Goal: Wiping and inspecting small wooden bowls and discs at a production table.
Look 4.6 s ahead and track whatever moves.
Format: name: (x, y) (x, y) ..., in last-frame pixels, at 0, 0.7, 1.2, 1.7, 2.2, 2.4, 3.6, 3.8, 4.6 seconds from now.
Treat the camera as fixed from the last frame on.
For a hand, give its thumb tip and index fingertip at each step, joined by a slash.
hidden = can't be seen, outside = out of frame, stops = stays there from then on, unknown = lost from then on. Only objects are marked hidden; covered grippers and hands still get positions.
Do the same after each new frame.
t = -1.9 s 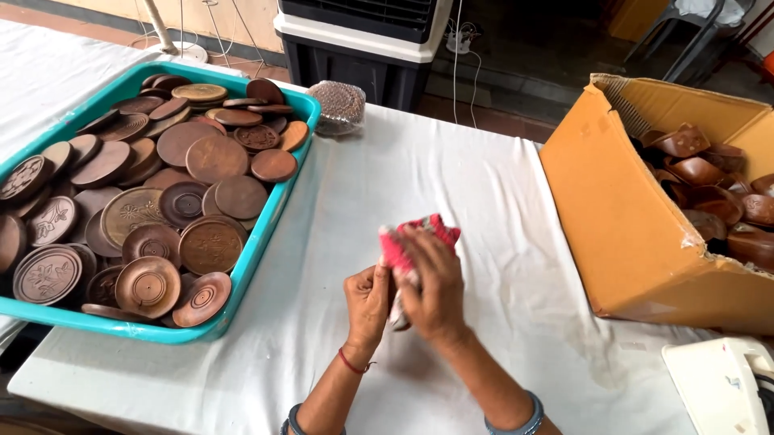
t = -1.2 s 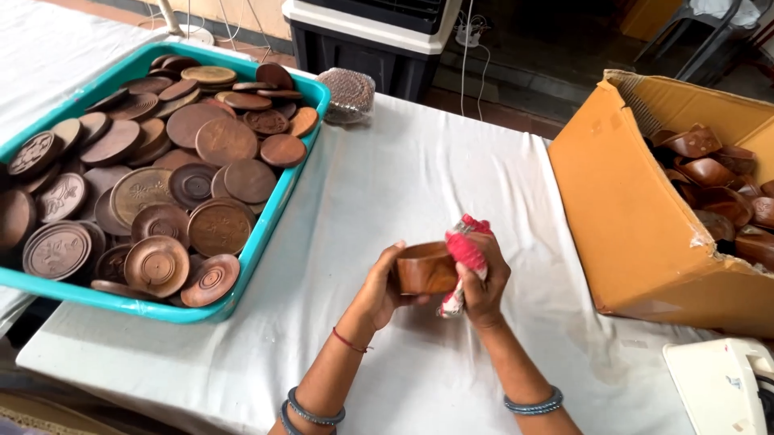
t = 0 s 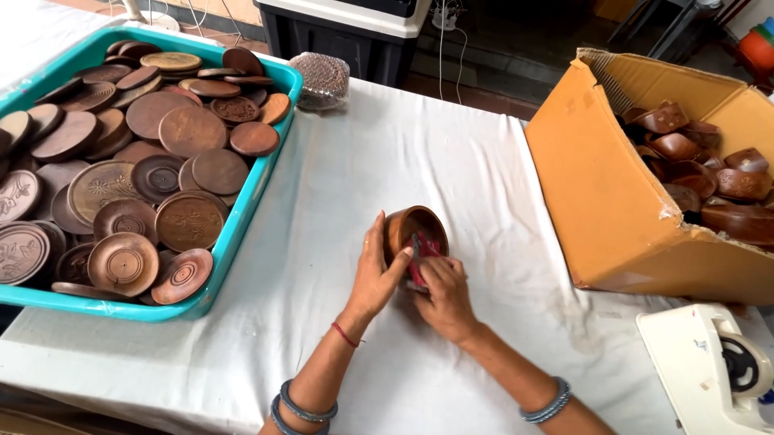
round wooden bowl: (415, 237) (424, 240) (428, 239) (425, 238) (430, 238) (432, 243) (427, 258) (422, 267) (421, 282)
red patterned cloth: (421, 259) (419, 270) (425, 268) (431, 238) (430, 260) (426, 269) (469, 240) (427, 231) (428, 245)
left hand: (407, 248)/(382, 212) (418, 254)/(389, 216) (419, 254)/(392, 215) (418, 254)/(399, 216) (424, 260)/(399, 219) (419, 254)/(401, 217) (417, 256)/(394, 224) (423, 265)/(397, 231) (432, 279)/(411, 233)
right hand: (408, 288)/(413, 263) (402, 289)/(412, 274) (416, 297)/(417, 270) (425, 270)/(422, 235) (412, 286)/(424, 275) (407, 293)/(416, 278) (472, 261)/(467, 243) (428, 256)/(417, 224) (425, 245)/(419, 228)

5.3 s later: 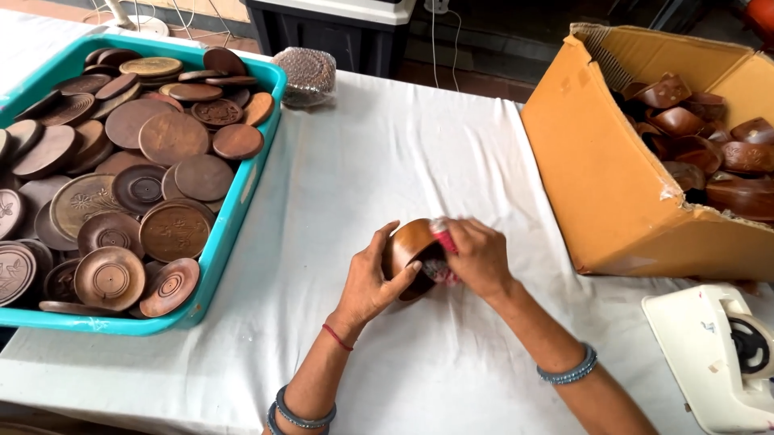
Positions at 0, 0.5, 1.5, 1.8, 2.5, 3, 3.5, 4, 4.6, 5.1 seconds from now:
round wooden bowl: (415, 256) (412, 253) (415, 249) (412, 249) (405, 251) (410, 254) (414, 275) (411, 259) (413, 255) (404, 252)
red patterned cloth: (444, 247) (439, 252) (408, 273) (477, 245) (473, 240) (444, 231) (410, 236) (450, 239) (449, 247) (431, 249)
left hand: (415, 262)/(398, 221) (407, 261)/(391, 214) (401, 242)/(388, 216) (410, 249)/(395, 216) (388, 232)/(370, 213) (406, 244)/(385, 223) (412, 264)/(398, 222) (404, 264)/(396, 220) (407, 260)/(391, 218) (401, 241)/(385, 217)
right hand: (438, 236)/(440, 223) (436, 233)/(436, 225) (412, 295)/(403, 288) (424, 259)/(424, 258) (477, 253)/(471, 222) (433, 234)/(435, 215) (402, 241)/(402, 225) (441, 245)/(441, 227) (436, 250)/(439, 229) (416, 259)/(428, 233)

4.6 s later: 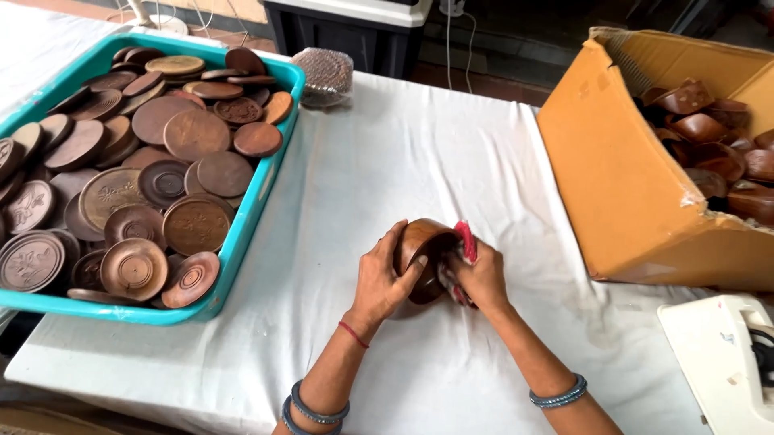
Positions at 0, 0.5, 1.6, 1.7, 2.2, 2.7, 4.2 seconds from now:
round wooden bowl: (427, 257) (417, 255) (423, 261) (427, 262) (440, 236) (425, 263) (451, 274)
red patterned cloth: (462, 251) (445, 252) (490, 251) (496, 256) (510, 251) (446, 249) (486, 250)
left hand: (421, 262)/(405, 221) (415, 243)/(399, 220) (403, 242)/(387, 229) (419, 246)/(398, 225) (456, 251)/(447, 255) (417, 231)/(425, 267) (432, 245)/(422, 287)
right hand: (449, 254)/(453, 233) (430, 262)/(442, 236) (487, 241)/(486, 238) (503, 241)/(500, 240) (513, 249)/(503, 240) (433, 257)/(436, 230) (485, 248)/(473, 241)

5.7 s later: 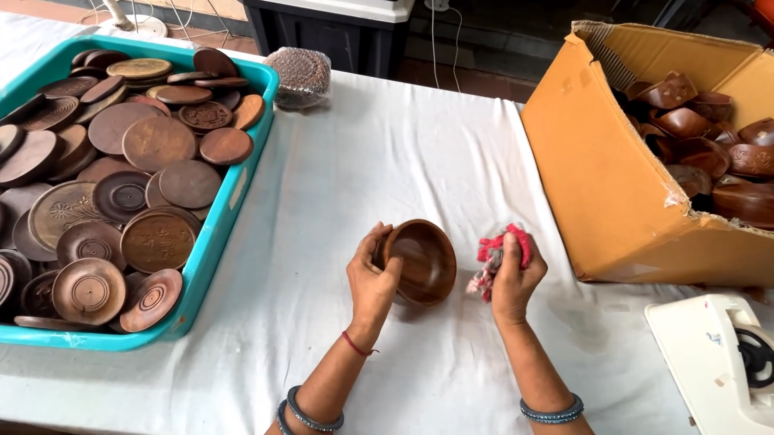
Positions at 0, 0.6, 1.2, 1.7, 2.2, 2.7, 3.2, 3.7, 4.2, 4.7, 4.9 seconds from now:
round wooden bowl: (418, 262) (432, 250) (419, 250) (416, 248) (422, 243) (430, 243) stops
red patterned cloth: (497, 257) (425, 251) (421, 270) (419, 265) (424, 260) (427, 263) (424, 275) (421, 286) (424, 285) (424, 264) (417, 285)
left hand: (394, 263)/(390, 230) (401, 243)/(408, 224) (412, 248)/(400, 219) (406, 243)/(393, 216) (407, 244)/(390, 215) (425, 257)/(407, 215) (427, 262)/(412, 219) (416, 250)/(393, 213) (420, 255)/(397, 215) (424, 259)/(405, 220) (417, 253)/(399, 220)
right hand: (506, 233)/(493, 242) (400, 291)/(406, 249) (412, 309)/(415, 284) (420, 300)/(411, 280) (408, 292)/(413, 273) (421, 271)/(429, 236) (434, 269)/(438, 245) (418, 304)/(416, 272) (409, 297)/(414, 271) (423, 280)/(427, 239) (423, 291)/(411, 273)

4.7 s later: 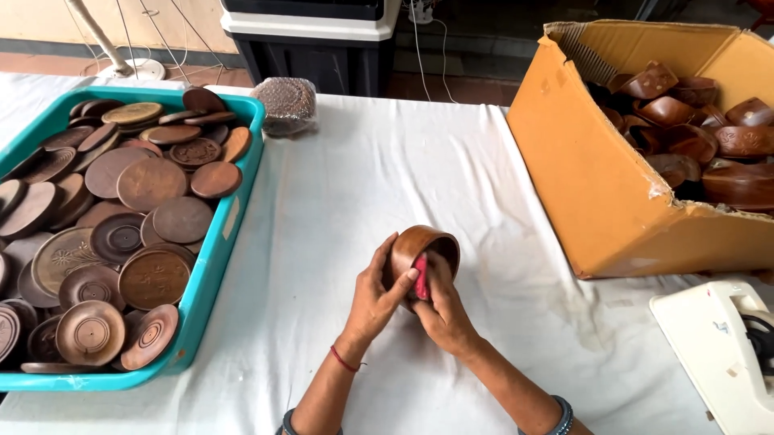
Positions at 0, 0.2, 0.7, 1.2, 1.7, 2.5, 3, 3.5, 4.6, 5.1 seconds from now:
round wooden bowl: (423, 255) (422, 254) (413, 285) (418, 267) (405, 280) (401, 272) (402, 281) (400, 272) (409, 263) (406, 272)
red patterned cloth: (420, 277) (415, 297) (418, 245) (455, 275) (428, 248) (430, 245) (406, 264) (434, 268) (413, 292) (470, 265)
left hand: (418, 271)/(398, 235) (411, 266)/(392, 235) (416, 280)/(397, 240) (419, 287)/(403, 243) (397, 292)/(386, 233) (396, 285)/(380, 233) (398, 289)/(385, 232) (395, 277)/(381, 234) (405, 264)/(389, 238) (374, 255)/(373, 240)
right hand: (420, 293)/(420, 252) (422, 303)/(409, 286) (422, 261)/(413, 228) (445, 261)/(446, 251) (416, 250)/(423, 233) (419, 244)/(424, 234) (407, 254)/(413, 230) (423, 263)/(431, 261) (423, 277)/(418, 267) (471, 263)/(472, 247)

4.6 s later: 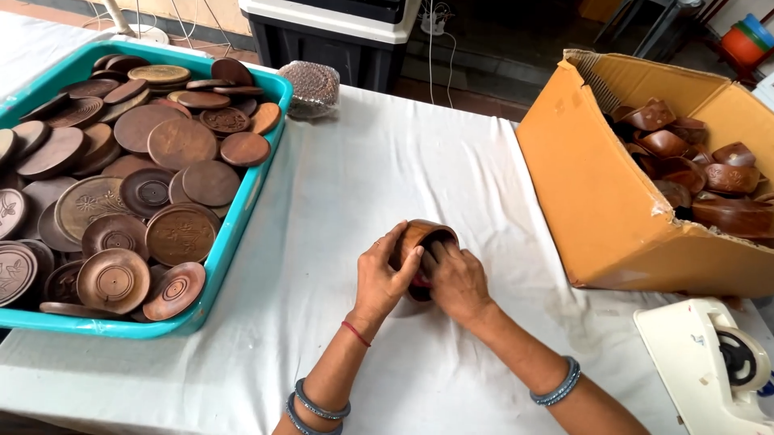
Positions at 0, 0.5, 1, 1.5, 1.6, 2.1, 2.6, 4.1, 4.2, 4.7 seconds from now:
round wooden bowl: (423, 249) (415, 259) (416, 257) (423, 260) (420, 273) (420, 269) (423, 287) (440, 285) (435, 281) (436, 264)
red patterned cloth: (420, 279) (477, 259) (494, 267) (430, 275) (444, 271) (456, 265) (439, 274) (466, 311) (463, 313) (488, 270)
left hand: (420, 249)/(405, 223) (387, 239)/(386, 225) (436, 297)/(438, 284) (402, 254)/(415, 286) (397, 254)/(409, 289) (384, 243)/(403, 252) (400, 258)/(419, 295) (398, 254)/(398, 291) (386, 248)/(403, 275) (418, 258)/(403, 237)
right hand: (431, 266)/(427, 256) (478, 257)/(480, 242) (536, 248)/(511, 238) (418, 293)/(424, 258) (434, 276)/(438, 247) (451, 268)/(468, 236) (430, 285)/(434, 254) (481, 256)/(468, 257) (476, 259)/(462, 258) (492, 262)/(485, 250)

